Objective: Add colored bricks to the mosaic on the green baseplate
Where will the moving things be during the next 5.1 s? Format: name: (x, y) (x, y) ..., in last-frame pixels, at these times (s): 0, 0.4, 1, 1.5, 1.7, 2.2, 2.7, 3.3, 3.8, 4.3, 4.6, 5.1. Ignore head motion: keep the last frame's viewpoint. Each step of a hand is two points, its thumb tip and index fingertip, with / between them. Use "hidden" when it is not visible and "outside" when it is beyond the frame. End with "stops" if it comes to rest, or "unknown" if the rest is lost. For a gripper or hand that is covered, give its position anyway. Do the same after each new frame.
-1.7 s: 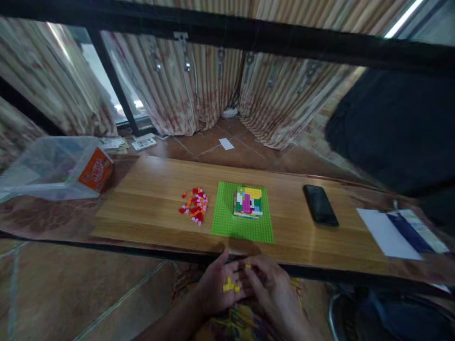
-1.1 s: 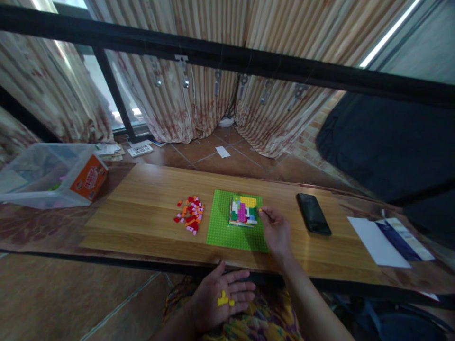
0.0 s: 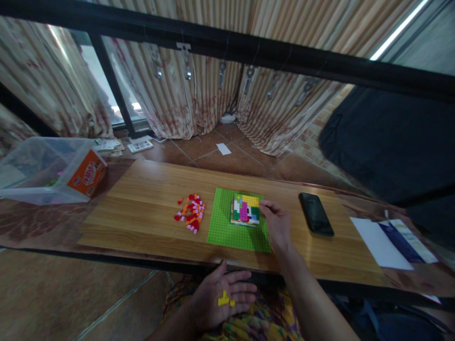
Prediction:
small yellow brick: (232, 303) (233, 302) (234, 302) (234, 302) (233, 302) (257, 215) (250, 207) hidden hidden hidden hidden hidden
right hand: (260, 206)/(260, 204) (259, 205)/(260, 203) (239, 298)/(233, 300) (232, 301)/(230, 303) (234, 305)/(230, 309) (261, 220)/(255, 218) (252, 209)/(250, 214) (253, 207)/(248, 207) (252, 205)/(249, 208) (252, 205)/(249, 210) (252, 205)/(248, 211) (242, 251)/(237, 253)

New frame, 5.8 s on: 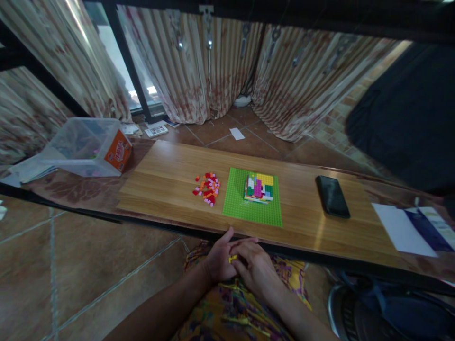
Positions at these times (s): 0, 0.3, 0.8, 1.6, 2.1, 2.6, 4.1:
small yellow brick: hidden (244, 239) (270, 189) (264, 182) hidden hidden hidden
right hand: (235, 262)/(230, 260) (248, 240)/(241, 241) (272, 191)/(267, 188) (268, 185)/(261, 184) (271, 183)/(267, 181) (264, 179)/(267, 176) (278, 192)/(275, 189)

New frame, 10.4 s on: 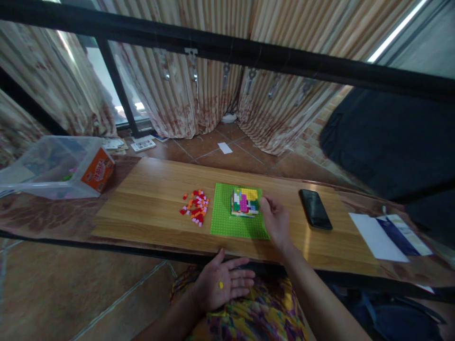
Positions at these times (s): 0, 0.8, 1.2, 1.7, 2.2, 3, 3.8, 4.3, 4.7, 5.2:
green baseplate with brick mosaic: (240, 209) (240, 209) (240, 209) (240, 209) (240, 209) (240, 209) (255, 220) (260, 222) stops
handful of yellow bricks: (221, 285) (223, 285) (226, 280) (264, 205) hidden hidden hidden hidden hidden hidden
left hand: (225, 251)/(248, 262) (223, 251)/(248, 262) (225, 250)/(248, 263) (226, 252)/(248, 264) (226, 251)/(249, 264) (224, 250)/(247, 261) (249, 215)/(253, 208) (190, 222)/(194, 217) stops
right hand: (261, 201)/(257, 200) (225, 288)/(219, 288) (230, 282)/(224, 283) (265, 207)/(263, 208) (260, 202)/(255, 202) (262, 202)/(257, 199) (274, 208)/(273, 202) (218, 218)/(211, 217) (205, 217)/(199, 218) (208, 219)/(203, 216)

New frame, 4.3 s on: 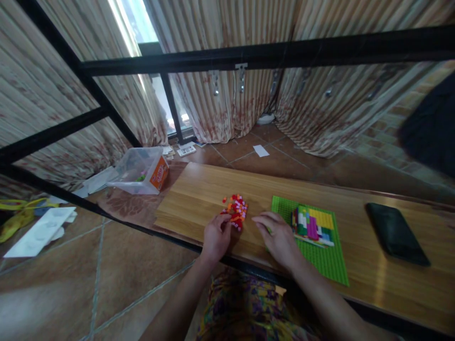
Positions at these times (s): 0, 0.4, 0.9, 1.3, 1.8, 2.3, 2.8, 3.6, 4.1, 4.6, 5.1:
left hand: (231, 223)/(235, 219) (233, 220)/(237, 222) (233, 220)/(235, 222) (234, 222)/(237, 217) (248, 229)/(249, 221) (248, 222)/(249, 223) (245, 222)/(246, 215) (225, 215)/(228, 219) (233, 221)/(237, 219) (226, 212)/(228, 219) (230, 211)/(230, 218)
right hand: (260, 223)/(252, 221) (245, 220)/(239, 220) (248, 222)/(242, 219) (247, 222)/(241, 219) (253, 224)/(248, 222) (252, 223)/(249, 224) (254, 219)/(251, 220) (250, 211)/(242, 211) (249, 214)/(243, 214) (254, 210)/(248, 209) (251, 208)/(244, 207)

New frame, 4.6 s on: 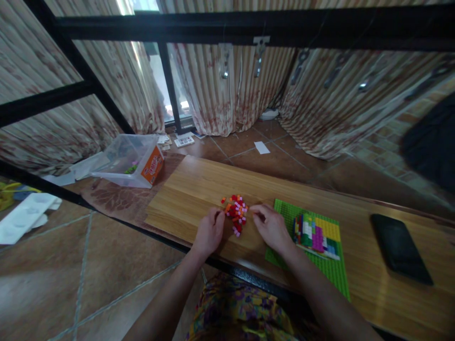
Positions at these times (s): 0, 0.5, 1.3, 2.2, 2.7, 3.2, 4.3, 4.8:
handful of red and orange bricks: hidden hidden hidden (245, 220) (241, 227) (254, 240) hidden (209, 236)
left hand: (224, 215)/(226, 222) (229, 214)/(229, 222) (234, 219)/(236, 222) (233, 232)/(232, 230) (236, 230)/(234, 234) (244, 230)/(241, 236) (224, 224)/(226, 231) (211, 222)/(213, 224)
right hand: (254, 213)/(248, 211) (251, 211)/(244, 209) (252, 214)/(248, 215) (248, 223)/(246, 224) (244, 229)/(243, 228) (251, 222)/(245, 228) (223, 222)/(216, 229) (231, 209)/(224, 208)

